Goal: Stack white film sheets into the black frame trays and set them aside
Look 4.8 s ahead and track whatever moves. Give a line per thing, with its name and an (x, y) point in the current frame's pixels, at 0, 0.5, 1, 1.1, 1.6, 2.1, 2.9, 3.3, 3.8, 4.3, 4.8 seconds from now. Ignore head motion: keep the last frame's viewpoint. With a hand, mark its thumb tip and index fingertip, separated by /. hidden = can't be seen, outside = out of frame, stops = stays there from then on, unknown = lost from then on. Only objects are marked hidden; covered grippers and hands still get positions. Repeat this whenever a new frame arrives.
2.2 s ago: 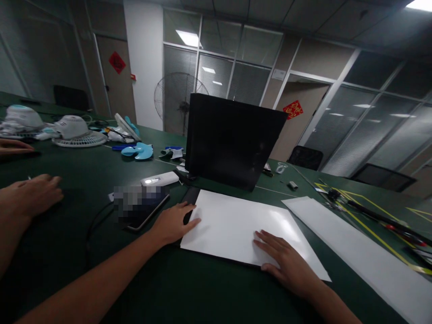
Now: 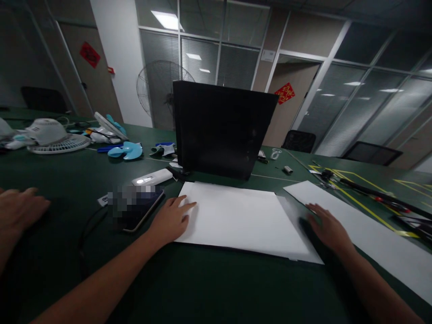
translucent white film sheet: (246, 219) (233, 218) (233, 218) (233, 218) (233, 218) (233, 218) hidden hidden hidden hidden hidden
translucent white film sheet: (358, 229) (358, 229) (345, 226) (331, 221) (343, 212) (303, 213) (238, 217) (233, 216) (233, 216) hidden hidden
translucent white film sheet: hidden hidden hidden hidden (358, 235) (358, 235) (358, 235) (358, 235) (355, 234) (273, 219) (253, 218)
left hand: (186, 215)/(195, 202) (187, 213)/(188, 210) (185, 212)/(186, 209) (186, 213)/(186, 210) (186, 213)/(187, 210) (188, 208)/(187, 207) (186, 216)/(188, 202) (182, 211)/(187, 204) (185, 212)/(184, 206) (189, 205)/(185, 204) (186, 212)/(185, 200)
right hand: (307, 216)/(306, 206) (325, 221)/(326, 220) (323, 217)/(327, 220) (323, 216)/(327, 217) (340, 219)/(334, 216) unknown

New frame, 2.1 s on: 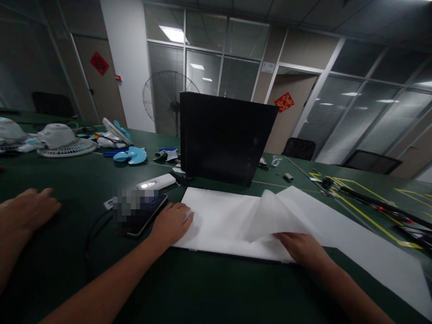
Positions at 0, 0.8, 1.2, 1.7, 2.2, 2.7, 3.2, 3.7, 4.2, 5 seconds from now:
translucent white film sheet: (305, 221) (241, 223) (236, 223) (236, 223) hidden hidden hidden hidden hidden hidden
translucent white film sheet: (354, 236) (354, 236) (354, 236) (354, 240) (277, 223) (258, 222) (245, 224) (233, 223) (232, 221) (234, 211)
left hand: (192, 213)/(191, 212) (189, 221)/(191, 207) (186, 216)/(190, 209) (189, 217)/(188, 211) (193, 210)/(189, 209) (189, 217)/(188, 205) (185, 216)/(189, 206) (187, 217)/(189, 207) (188, 217)/(190, 208) (182, 210)/(192, 205)

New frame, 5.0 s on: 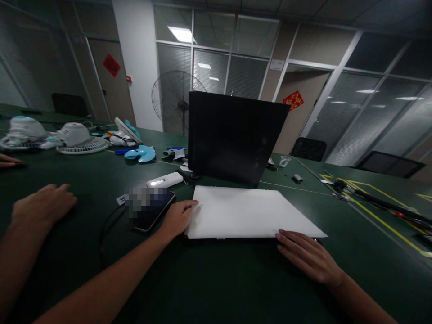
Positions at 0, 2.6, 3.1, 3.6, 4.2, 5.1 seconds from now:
black frame tray: hidden hidden hidden hidden (245, 247) (231, 233)
glossy white sheet: hidden hidden hidden (345, 231) (345, 231) (354, 227)
left hand: (190, 209)/(199, 203) (208, 228)/(213, 212) (207, 227)/(212, 213) (197, 197)/(200, 196) (207, 231)/(211, 213) (194, 213)/(190, 215)

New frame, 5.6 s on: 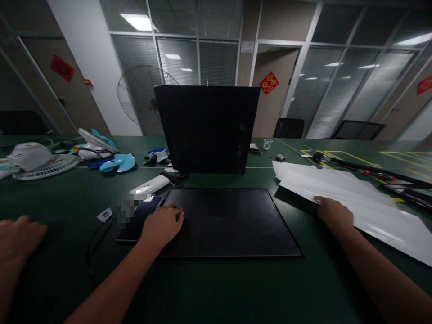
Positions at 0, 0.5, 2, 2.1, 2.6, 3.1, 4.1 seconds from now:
glossy white sheet: (321, 198) (314, 205) (230, 220) stops
translucent white film sheet: hidden (334, 189) (334, 189) (334, 189) (333, 193) (337, 196) (270, 218)
left hand: (183, 212)/(182, 211) (183, 210)/(179, 215) (182, 214)/(180, 204) (181, 213)/(179, 205) (186, 213)/(183, 203) stops

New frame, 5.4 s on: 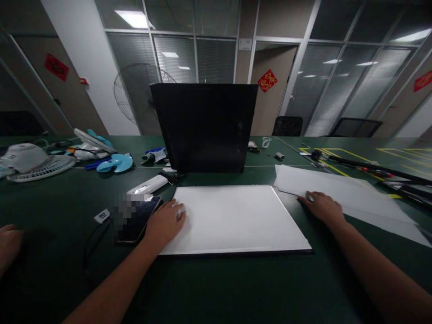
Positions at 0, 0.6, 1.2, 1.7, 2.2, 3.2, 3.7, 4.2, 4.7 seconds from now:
translucent white film sheet: (337, 195) (335, 199) (251, 213) (241, 215) (231, 218) stops
translucent white film sheet: hidden hidden (339, 196) (339, 196) (339, 196) (339, 196) (354, 203) (335, 198) (274, 203)
left hand: (183, 211)/(183, 206) (183, 213)/(184, 205) (189, 210)/(184, 208) (194, 214)/(184, 205) (185, 213)/(180, 204) (185, 214)/(181, 209) (185, 214)/(181, 208) (184, 214)/(181, 208) (188, 211)/(182, 209)
right hand: (300, 197)/(306, 193) (310, 190)/(310, 192) (255, 242)/(244, 233) (278, 206)/(275, 199) (269, 213)/(265, 210) (295, 196)/(307, 190) (297, 194)/(308, 189) (302, 190)/(305, 185) (258, 226)/(253, 203)

